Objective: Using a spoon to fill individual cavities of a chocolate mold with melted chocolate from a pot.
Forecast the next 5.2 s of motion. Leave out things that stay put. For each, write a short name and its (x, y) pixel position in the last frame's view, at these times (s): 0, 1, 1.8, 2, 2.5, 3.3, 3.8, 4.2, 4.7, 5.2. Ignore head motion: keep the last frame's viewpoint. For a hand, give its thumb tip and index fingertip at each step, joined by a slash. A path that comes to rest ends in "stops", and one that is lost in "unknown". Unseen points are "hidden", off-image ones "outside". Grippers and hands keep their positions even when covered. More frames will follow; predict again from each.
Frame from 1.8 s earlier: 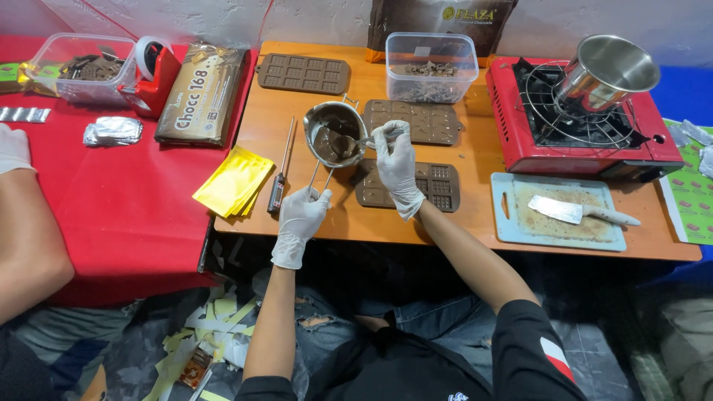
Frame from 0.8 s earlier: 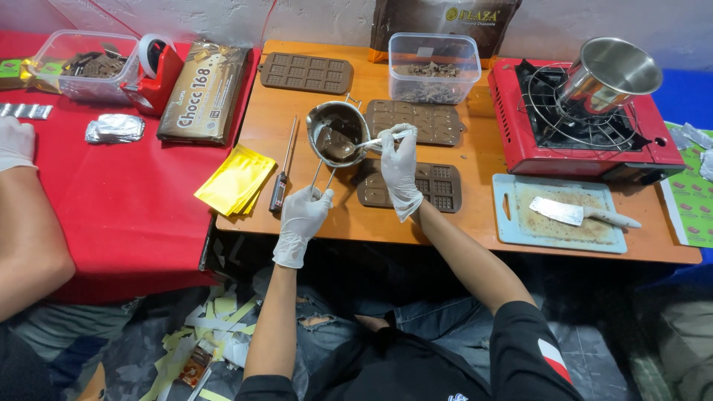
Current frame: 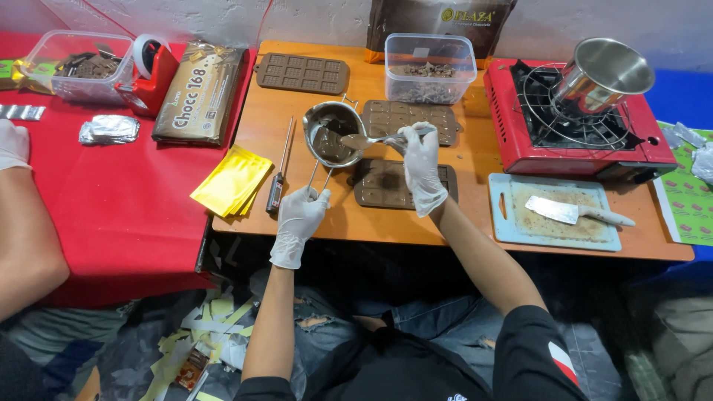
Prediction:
metal spoon: (379, 140) (451, 175) stops
right hand: (403, 127)/(414, 125) (472, 163)/(474, 165) (463, 168)/(461, 171) (463, 167)/(461, 170) (463, 164)/(462, 165) (463, 164)/(464, 166) (465, 164)/(466, 166) (468, 160)/(468, 161) (463, 159)/(463, 161) (451, 156)/(450, 154)

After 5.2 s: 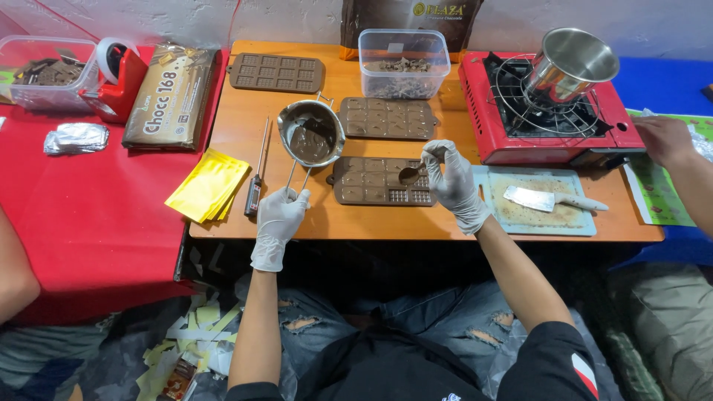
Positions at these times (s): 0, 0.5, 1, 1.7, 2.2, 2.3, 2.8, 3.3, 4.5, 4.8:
right hand: (427, 151)/(426, 149) (428, 143)/(426, 141) (429, 148)/(428, 145) (423, 148)/(423, 145) (426, 147)/(425, 145) (430, 145)/(428, 146) (448, 137)/(447, 140) (454, 140)/(453, 139) (439, 143)/(439, 143) (452, 134)/(450, 135)

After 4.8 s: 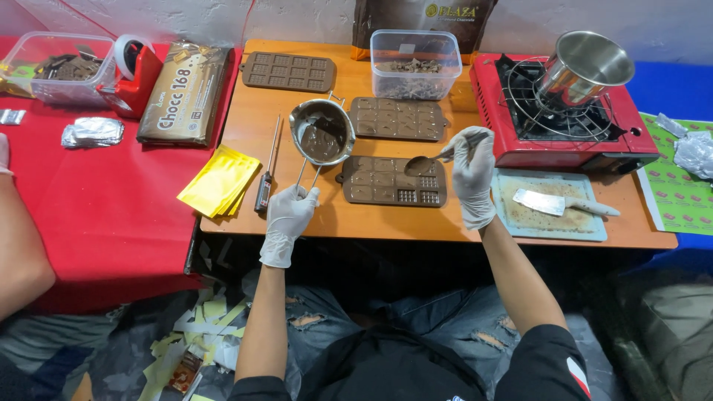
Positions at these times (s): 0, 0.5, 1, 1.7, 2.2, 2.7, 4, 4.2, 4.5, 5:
metal spoon: (441, 157) (392, 140) (345, 126) (344, 142) (347, 140) (387, 139) (439, 180) (439, 181) (438, 180) (434, 184)
right hand: (463, 135)/(462, 136) (418, 125)/(425, 123) (357, 120)/(357, 117) (350, 125)/(349, 125) (369, 121)/(370, 119) (414, 122)/(415, 119) (459, 165)/(459, 162) (460, 164)/(461, 163) (460, 165)/(460, 164) (451, 168)/(449, 166)

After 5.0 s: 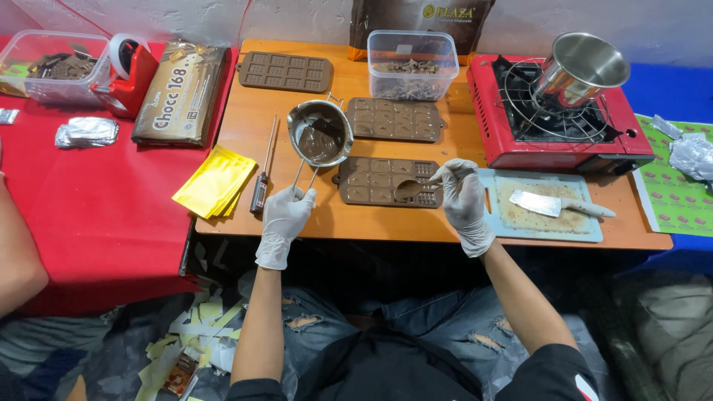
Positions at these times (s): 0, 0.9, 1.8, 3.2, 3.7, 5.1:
right hand: (447, 169)/(445, 167) (444, 171)/(444, 170) (446, 166)/(443, 163) (438, 164)/(434, 159) stops

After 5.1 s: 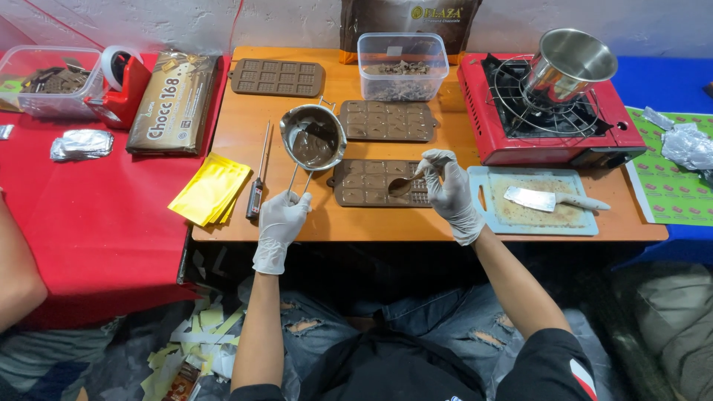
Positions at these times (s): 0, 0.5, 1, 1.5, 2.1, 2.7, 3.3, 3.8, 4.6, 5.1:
metal spoon: (417, 177) (425, 181) (422, 178) (420, 181) (424, 178) (425, 177) (434, 171) (436, 170) (372, 146) (341, 133)
right hand: (427, 161)/(424, 156) (437, 164)/(433, 159) (433, 162)/(428, 156) (430, 165)/(426, 160) (437, 164)/(433, 156) (440, 163)/(437, 155) (459, 160)/(459, 150) (467, 157)/(467, 146) (398, 132)/(403, 131) (359, 126)/(360, 125)

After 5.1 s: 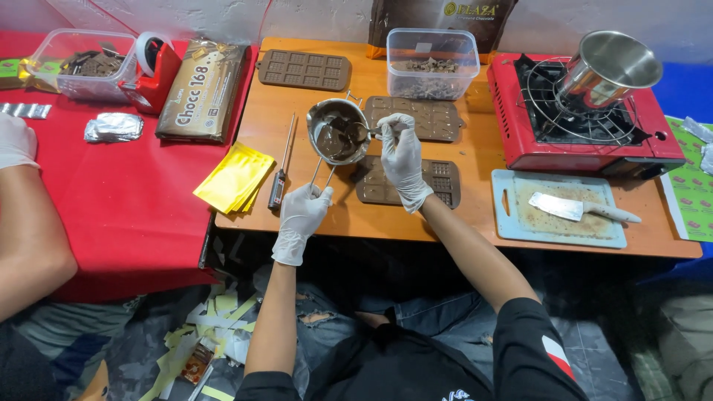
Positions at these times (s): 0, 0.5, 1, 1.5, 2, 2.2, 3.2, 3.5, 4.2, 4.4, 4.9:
metal spoon: (369, 129) (367, 141) (363, 147) (363, 142) (375, 136) (416, 142) (479, 160) stops
right hand: (387, 122)/(389, 122) (383, 131)/(383, 130) (376, 134)/(377, 133) (377, 130)/(380, 129) (402, 125)/(407, 126) (438, 129)/(453, 132) (491, 150)/(501, 152) (486, 153)/(493, 154) (491, 150)/(497, 154) stops

